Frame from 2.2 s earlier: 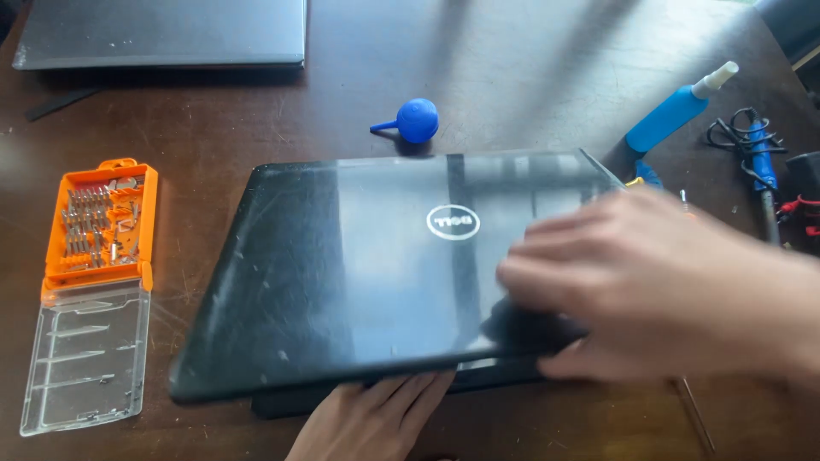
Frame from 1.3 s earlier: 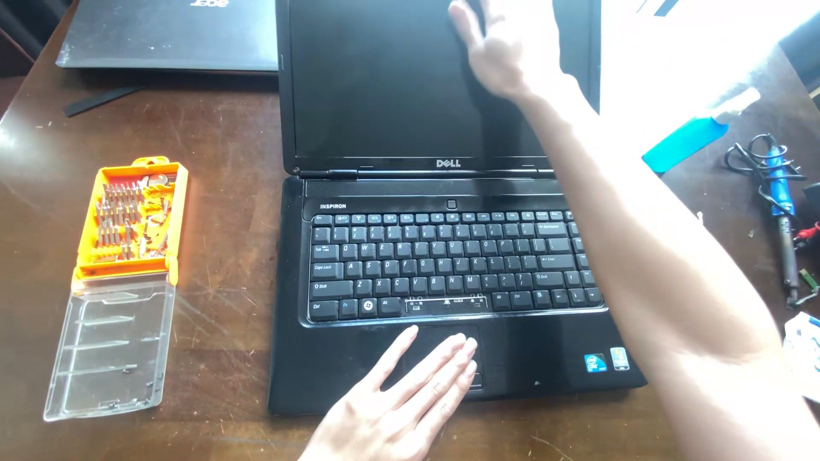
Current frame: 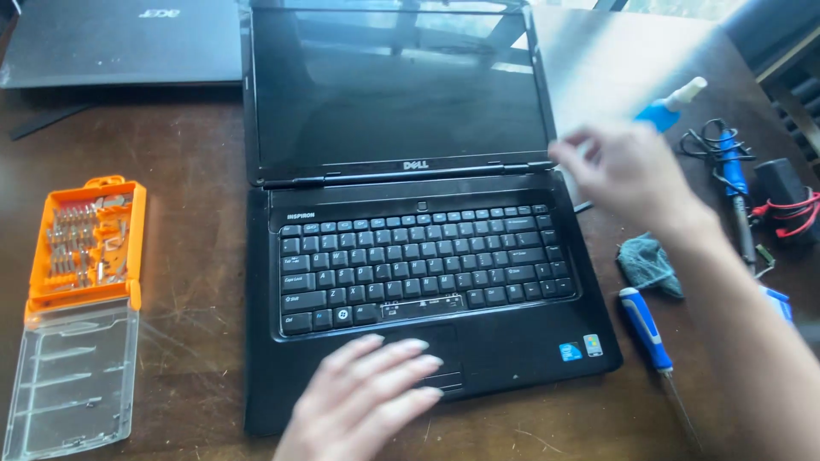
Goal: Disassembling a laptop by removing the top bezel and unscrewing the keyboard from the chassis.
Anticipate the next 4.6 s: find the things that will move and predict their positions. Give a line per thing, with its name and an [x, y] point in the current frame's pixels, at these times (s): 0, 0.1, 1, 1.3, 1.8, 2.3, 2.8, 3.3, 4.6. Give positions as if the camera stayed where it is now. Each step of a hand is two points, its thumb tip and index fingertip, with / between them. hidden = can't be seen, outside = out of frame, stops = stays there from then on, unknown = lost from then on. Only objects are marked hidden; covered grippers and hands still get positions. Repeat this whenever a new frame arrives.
long black plastic bezel strip: [420, 204] [420, 204] [420, 203] [419, 197] [419, 185] [420, 204] [426, 215] [424, 225] [424, 235]
left hand: [437, 448]/[435, 390] [381, 387]/[374, 336] [345, 240]/[250, 178] [346, 240]/[249, 175] [346, 236]/[274, 172] [345, 232]/[270, 173] [346, 232]/[273, 177] [353, 236]/[290, 195] [359, 242]/[326, 202]
right hand: [553, 149]/[560, 147] [558, 194]/[570, 179] [541, 212]/[540, 183] [540, 201]/[533, 179] [564, 168]/[554, 165] [522, 269]/[532, 213] [516, 266]/[528, 214] [515, 265]/[526, 211] [514, 266]/[516, 213]

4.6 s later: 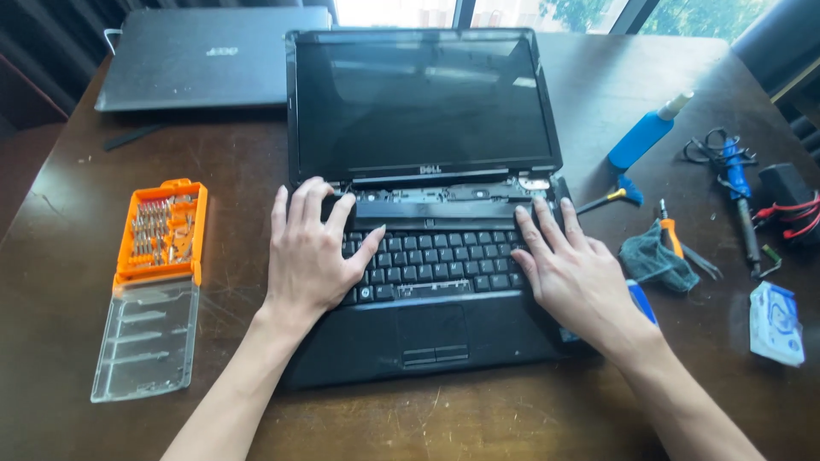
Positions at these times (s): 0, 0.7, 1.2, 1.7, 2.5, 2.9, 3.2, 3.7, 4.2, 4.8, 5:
long black plastic bezel strip: [430, 214] [433, 213] [434, 211] [452, 205] [747, 217] [696, 225] stops
gray-green cloth: [657, 261] [657, 261] [657, 261] [657, 261] [657, 261] [649, 244] [705, 232] [764, 205] [733, 205] [705, 204] [705, 204]
small blue-bristled brush: [611, 197] [611, 197] [611, 197] [611, 197] [611, 197] [611, 197] [611, 197] [611, 197] [611, 197] [606, 177] [617, 188]
left hand: [380, 230]/[352, 196] [381, 229]/[355, 195] [374, 228]/[353, 195] [364, 213]/[355, 192] [298, 269]/[296, 252] [392, 293]/[385, 257] [483, 343]/[481, 299] [437, 351]/[437, 311] [348, 249]/[345, 228] [340, 254]/[332, 229] [333, 251]/[324, 226]
right hand: [517, 254]/[519, 206] [517, 251]/[518, 204] [513, 242]/[522, 199] [536, 209]/[546, 195] [752, 280]/[780, 303] [668, 250]/[657, 230] [722, 228]/[703, 217] [757, 163]/[735, 206] [640, 205]/[641, 184] [607, 212]/[607, 201] [622, 203]/[628, 195]

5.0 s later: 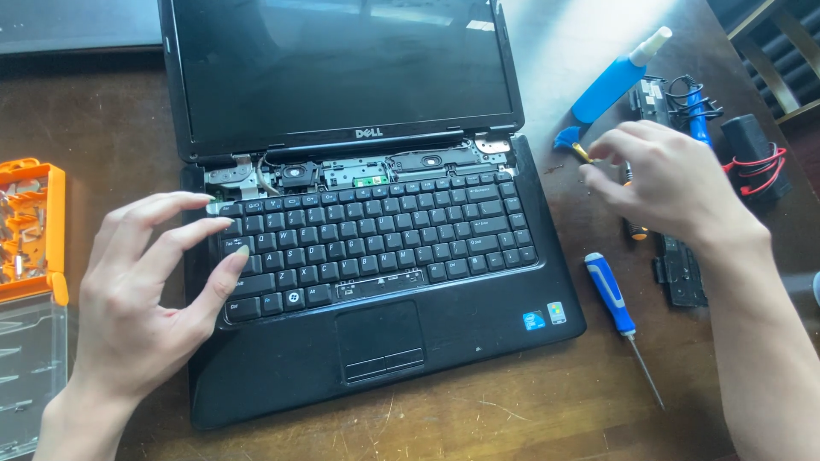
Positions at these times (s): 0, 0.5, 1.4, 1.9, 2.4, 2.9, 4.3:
left hand: [242, 256]/[226, 225] [256, 260]/[230, 207] [255, 260]/[204, 188] [255, 258]/[203, 189] [254, 258]/[207, 195] [250, 251]/[195, 190] [232, 251]/[196, 178]
right hand: [589, 173]/[595, 163] [520, 277]/[525, 200] [500, 202]/[523, 137] [519, 348]/[550, 261] [503, 355]/[534, 266] [446, 334]/[483, 234] [410, 293]/[413, 193]

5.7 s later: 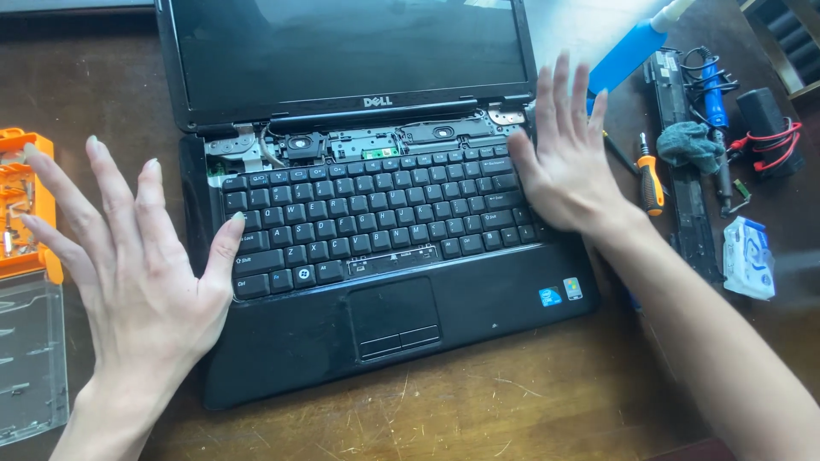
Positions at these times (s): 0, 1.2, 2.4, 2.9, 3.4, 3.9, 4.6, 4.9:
left hand: [234, 224]/[147, 159] [218, 212]/[168, 157] [416, 335]/[409, 289] [617, 362]/[634, 253] [536, 373]/[553, 271] [415, 347]/[400, 246] [247, 159]/[176, 92] [214, 50]/outside
right hand: [510, 137]/[545, 61] [459, 318]/[438, 206] [530, 403]/[501, 401] [745, 292]/[689, 238] [670, 296]/[638, 234] [509, 306]/[505, 214] [507, 323]/[503, 219] [508, 323]/[505, 219]

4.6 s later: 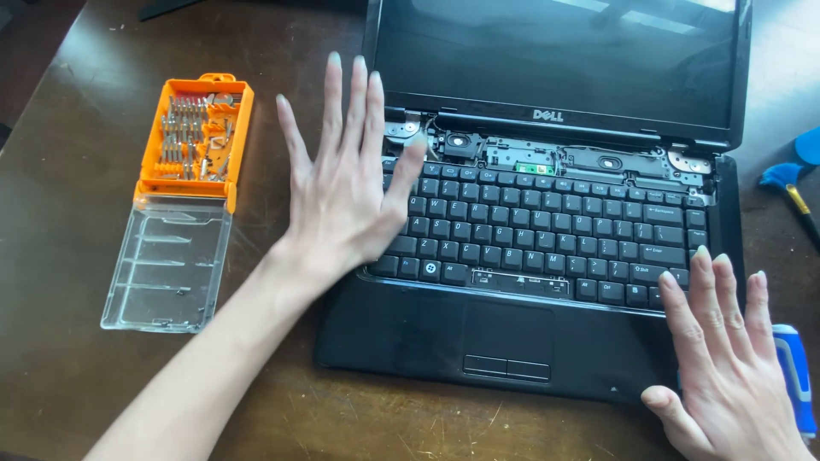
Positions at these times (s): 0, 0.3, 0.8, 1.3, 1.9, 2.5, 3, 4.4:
left hand: [423, 145]/[374, 69] [417, 35]/outside [415, 136]/[371, 49] [552, 362]/[526, 212] outside/[732, 324] outside/[608, 347] outside/[697, 314] unknown
right hand: [638, 391]/[663, 275] [640, 391]/[667, 275] [645, 390]/[674, 273] [647, 379]/[670, 265] [720, 411]/[736, 264] outside/[762, 277] outside/[785, 270] [812, 396]/outside

